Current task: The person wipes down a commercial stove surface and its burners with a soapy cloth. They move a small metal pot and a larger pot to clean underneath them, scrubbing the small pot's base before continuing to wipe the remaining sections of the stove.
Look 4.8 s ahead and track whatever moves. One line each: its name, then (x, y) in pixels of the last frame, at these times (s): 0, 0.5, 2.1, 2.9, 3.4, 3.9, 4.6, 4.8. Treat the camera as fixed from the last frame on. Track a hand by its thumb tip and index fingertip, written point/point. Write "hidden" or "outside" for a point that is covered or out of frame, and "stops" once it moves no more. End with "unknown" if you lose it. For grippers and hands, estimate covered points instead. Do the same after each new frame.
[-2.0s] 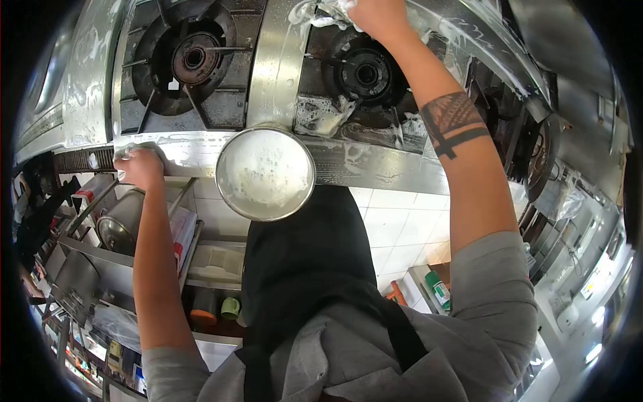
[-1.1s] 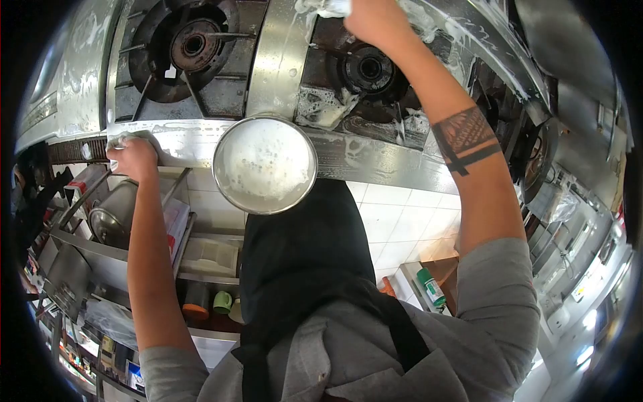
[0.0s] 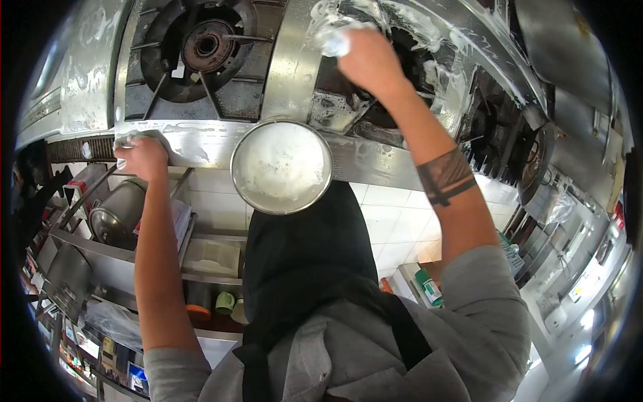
soapy cloth: (336, 41) (325, 42) (314, 77) (329, 76) (334, 83) (298, 77) (392, 146) (365, 140)
left hand: (134, 137)/(119, 145) (134, 140)/(119, 149) (128, 150)/(120, 162) (129, 152)/(122, 163) (127, 149)/(121, 160) (126, 147)/(122, 157) stops
right hand: (343, 49)/(334, 36) (336, 49)/(325, 35) (319, 83)/(318, 73) (330, 85)/(323, 74) (325, 86)/(323, 71) (307, 87)/(300, 66) (378, 155)/(381, 135) (361, 154)/(365, 140)

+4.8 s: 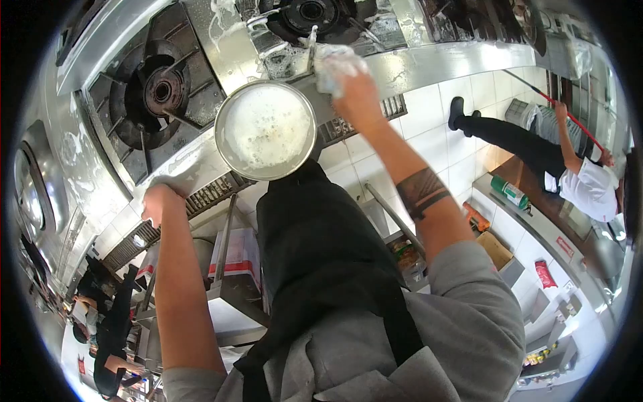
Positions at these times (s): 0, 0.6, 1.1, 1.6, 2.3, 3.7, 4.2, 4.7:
soapy cloth: (334, 66) (333, 66) (336, 91) (214, 72) (187, 48) (172, 17) (154, 40) (174, 20)
right hand: (340, 81)/(333, 66) (341, 85)/(335, 58) (331, 102)/(332, 71) (218, 84)/(197, 53) (192, 46)/(180, 45) (174, 17)/(165, 20) (160, 37)/(155, 36) (174, 20)/(167, 20)

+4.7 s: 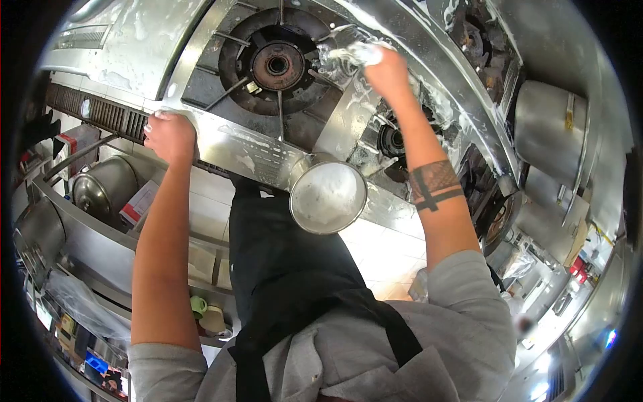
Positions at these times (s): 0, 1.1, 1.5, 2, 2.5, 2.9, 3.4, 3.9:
soapy cloth: (364, 54) (328, 22) (331, 20) (295, 9) (292, 1) outside outside (262, 1)
right hand: (366, 56)/(362, 46) (327, 18)/(316, 12) (331, 19)/(321, 8) (306, 11)/(297, 3) (300, 4)/outside outside outside (263, 8)/outside

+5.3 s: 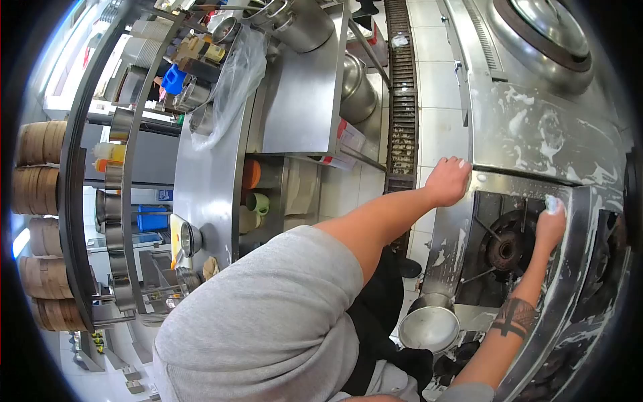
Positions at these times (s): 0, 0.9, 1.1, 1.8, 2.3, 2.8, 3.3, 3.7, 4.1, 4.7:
soapy cloth: (553, 204) (556, 217) (550, 189) (435, 320) (472, 351) (500, 299) (486, 308) (481, 278) (474, 293) (494, 280)
right hand: (552, 213)/(559, 201) (553, 222)/(558, 216) (550, 202)/(555, 197) (429, 323)/(447, 326) (473, 344)/(484, 350) (493, 308)/(501, 300) (481, 314)/(486, 310) (474, 291)/(476, 293) (470, 291)/(474, 290) (485, 284)/(491, 284)

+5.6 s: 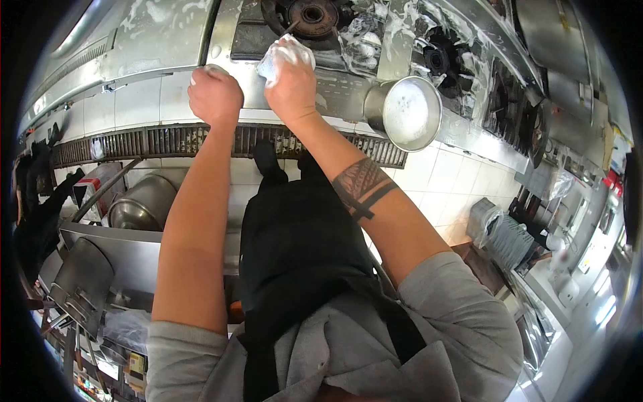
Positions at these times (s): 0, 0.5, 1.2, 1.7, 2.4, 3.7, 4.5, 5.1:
soapy cloth: (279, 60) (291, 54) (248, 47) (239, 2) (245, 1) (215, 18) outside outside
right hand: (284, 76)/(284, 50) (281, 63)/(279, 41) (244, 54)/(238, 41) (242, 4)/outside (248, 8)/outside (228, 16)/(221, 9) outside outside

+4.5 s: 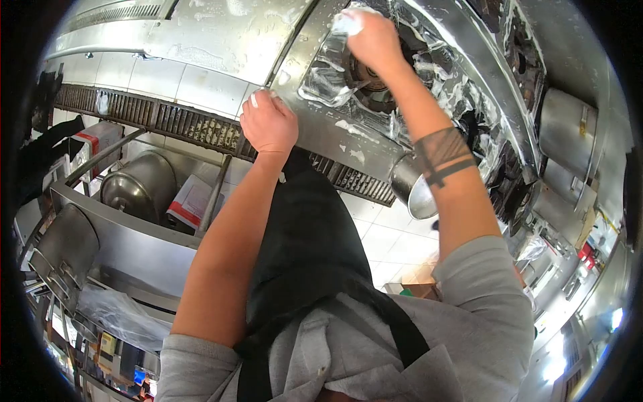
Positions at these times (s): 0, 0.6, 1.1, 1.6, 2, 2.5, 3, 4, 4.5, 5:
soapy cloth: (349, 23) (399, 26) outside (414, 4) (431, 23) (442, 52) (450, 80) (471, 214) (426, 156) (452, 111)
small metal pot: (419, 191) (419, 191) (419, 191) (419, 191) (419, 191) (419, 191) (419, 191) (434, 194) (389, 184) (366, 166)
left hand: (276, 97)/(270, 97) (277, 99)/(270, 96) (277, 97)/(270, 95) (276, 99)/(271, 96) (275, 98)/(266, 92) (275, 98)/(270, 94) (277, 99)/(268, 94) (413, 197)/(408, 181) (370, 197)/(369, 185) (343, 176)/(343, 164)
right hand: (353, 26)/(343, 14) (387, 25)/(388, 10) outside outside (427, 21)/(425, 18) (461, 48)/(461, 44) (447, 95)/(448, 94) (466, 219)/(478, 204) (423, 165)/(428, 152) (440, 120)/(446, 110)

